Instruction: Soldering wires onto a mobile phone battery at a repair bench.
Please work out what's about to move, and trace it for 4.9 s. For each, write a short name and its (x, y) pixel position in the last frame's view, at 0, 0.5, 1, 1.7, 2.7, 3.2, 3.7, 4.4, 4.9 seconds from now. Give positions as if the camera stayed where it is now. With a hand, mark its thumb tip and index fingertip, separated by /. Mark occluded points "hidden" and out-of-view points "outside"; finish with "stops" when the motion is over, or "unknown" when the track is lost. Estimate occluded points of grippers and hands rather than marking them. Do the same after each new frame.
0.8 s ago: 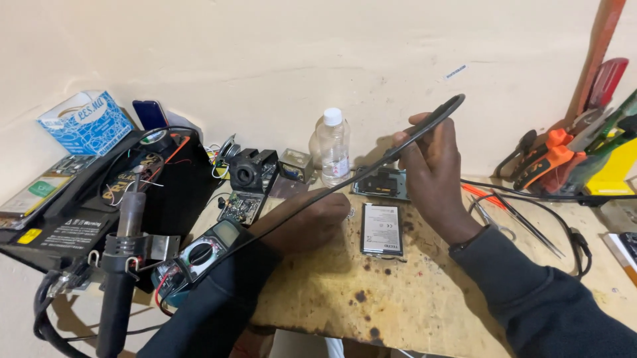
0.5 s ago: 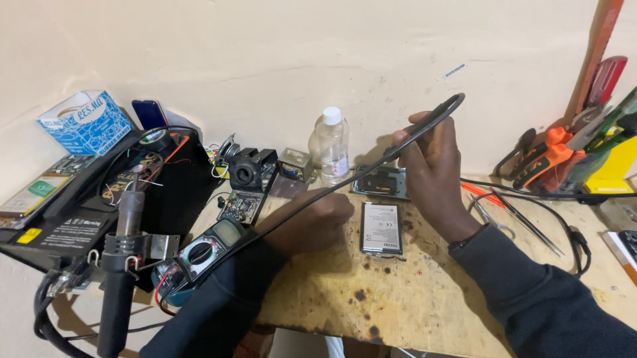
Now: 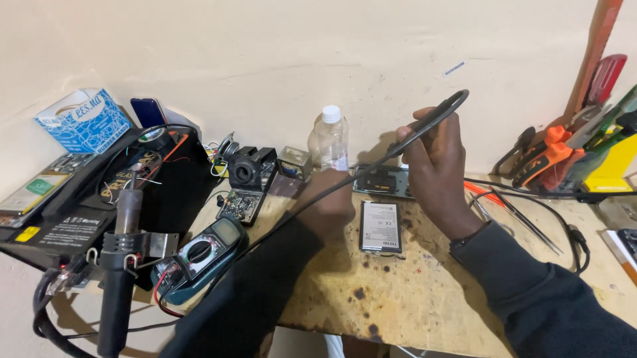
black soldering iron: (408, 140) (410, 137) (411, 140) (399, 151) stops
left hand: (340, 201)/(333, 203) (331, 196)/(330, 197) (341, 206)/(346, 201) (337, 196)/(333, 194) stops
right hand: (407, 125)/(416, 113) (409, 128)/(413, 117) (412, 127)/(413, 115) (403, 130)/(407, 121) (401, 136)/(402, 124) (398, 136)/(400, 125) stops

